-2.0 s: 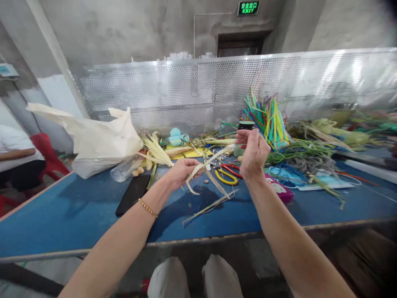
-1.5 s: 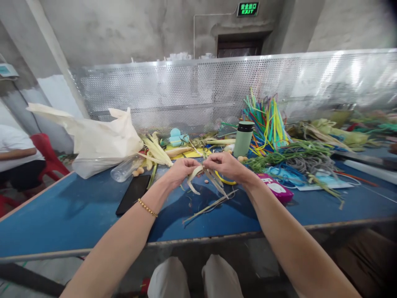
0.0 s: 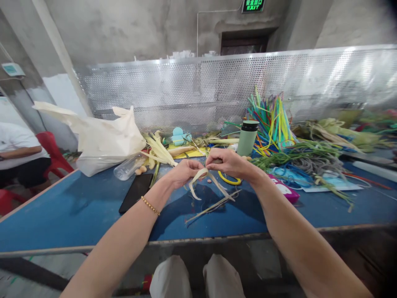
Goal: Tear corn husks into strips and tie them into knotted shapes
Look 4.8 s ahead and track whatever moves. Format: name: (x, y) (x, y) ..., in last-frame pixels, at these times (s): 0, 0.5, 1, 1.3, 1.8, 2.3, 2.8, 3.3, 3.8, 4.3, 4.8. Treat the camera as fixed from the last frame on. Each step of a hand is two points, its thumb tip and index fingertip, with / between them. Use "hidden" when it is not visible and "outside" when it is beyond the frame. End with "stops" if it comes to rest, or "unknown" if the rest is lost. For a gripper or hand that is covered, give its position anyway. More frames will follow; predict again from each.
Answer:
pale knotted corn husk strips: (205, 171) (195, 155) (197, 159) (199, 158) (197, 158) (195, 155) (196, 155) (194, 152) (195, 159) stops
left hand: (211, 175)/(204, 176) (200, 157)/(193, 158) (202, 158)/(197, 160) (202, 158)/(197, 160) (202, 158)/(198, 160) (201, 156)/(198, 161) (201, 158)/(200, 161) (196, 153)/(192, 155) (201, 157)/(198, 157) (201, 157)/(198, 158) (198, 156)/(193, 156)
right hand: (206, 167)/(208, 169) (202, 146)/(203, 154) (205, 150)/(206, 156) (210, 146)/(208, 151) (201, 159)/(204, 162) (204, 152)/(202, 156) (205, 153)/(201, 156) (210, 148)/(207, 152) (197, 151)/(203, 157) (198, 147)/(201, 155) (196, 154)/(200, 160)

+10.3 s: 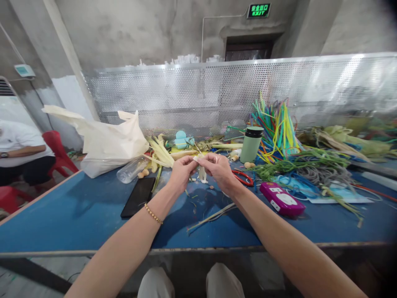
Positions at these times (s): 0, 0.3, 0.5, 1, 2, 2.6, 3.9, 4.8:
pale knotted corn husk strips: (198, 160) (198, 160) (198, 160) (199, 160) (199, 162) (193, 163) (203, 162) (204, 166)
left hand: (202, 161)/(199, 164) (202, 161)/(197, 164) (201, 161)/(198, 163) (201, 161)/(198, 163) (202, 161)/(196, 164) (195, 158)/(189, 162) (204, 166)/(200, 168) (207, 167)/(200, 172)
right hand: (195, 158)/(203, 166) (194, 159)/(202, 166) (198, 160)/(203, 167) (199, 159)/(203, 164) (199, 161)/(201, 165) (194, 168)/(197, 171) (205, 155)/(208, 162) (206, 157)/(210, 161)

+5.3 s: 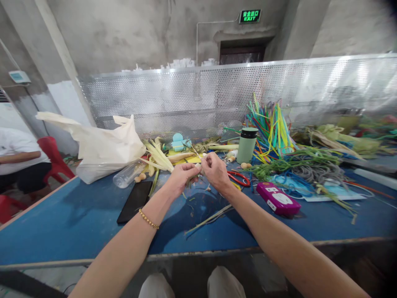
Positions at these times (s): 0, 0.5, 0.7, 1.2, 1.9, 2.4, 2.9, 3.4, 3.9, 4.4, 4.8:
pale knotted corn husk strips: (200, 166) (201, 167) (200, 167) (197, 166) (195, 170) (193, 168) (192, 163) (193, 166) stops
left hand: (204, 168)/(198, 173) (204, 168)/(197, 173) (202, 168)/(197, 171) (198, 167)/(192, 169) (195, 169)/(192, 171) (189, 167)/(186, 168) (190, 167)/(186, 168) (194, 169)/(189, 172) (193, 168)/(190, 171) (193, 169)/(189, 171) (197, 170)/(190, 173)
right hand: (203, 159)/(206, 163) (205, 158)/(208, 163) (205, 157)/(208, 162) (198, 158)/(201, 169) (198, 169)/(207, 175) (200, 167)/(200, 166) (199, 158)/(198, 162) (195, 161)/(194, 165) (195, 163)/(194, 166) stops

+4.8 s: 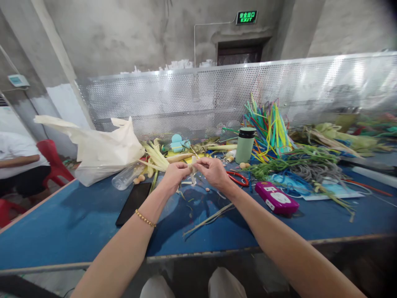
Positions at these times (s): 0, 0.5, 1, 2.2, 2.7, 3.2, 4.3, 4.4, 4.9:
right hand: (194, 164)/(194, 170) (194, 164)/(195, 166) (195, 165)/(195, 167) (197, 158)/(201, 162) (194, 166)/(195, 165) (190, 167)/(189, 172) (195, 163)/(191, 164) (195, 164)/(192, 164) (199, 165)/(200, 169)

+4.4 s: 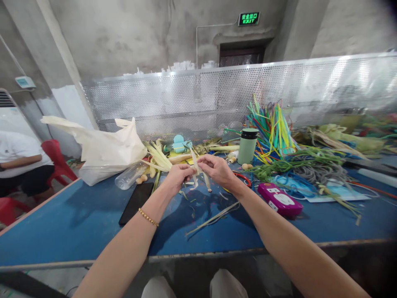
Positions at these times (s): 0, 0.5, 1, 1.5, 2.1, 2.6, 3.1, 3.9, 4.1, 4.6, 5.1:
pale knotted corn husk strips: (197, 169) (198, 169) (198, 172) (198, 173) (199, 173) (201, 172) (199, 168) (196, 181) (197, 182) (200, 177) (200, 172)
left hand: (199, 171)/(192, 175) (200, 172)/(193, 175) (201, 174)/(194, 177) (202, 175)/(195, 178) (202, 178)/(196, 180) (203, 177)/(197, 179) (200, 170)/(194, 175) (198, 182)/(195, 183) (199, 182)/(192, 183) (201, 179)/(197, 181) (204, 174)/(200, 177)
right hand: (198, 164)/(195, 164) (202, 165)/(202, 170) (199, 169)/(200, 169) (200, 170)/(198, 170) (198, 170)/(200, 170) (206, 158)/(205, 163) (204, 158)/(204, 158) (194, 173)/(194, 178) (192, 172)/(191, 174) (202, 155)/(200, 152) (201, 167)/(202, 171)

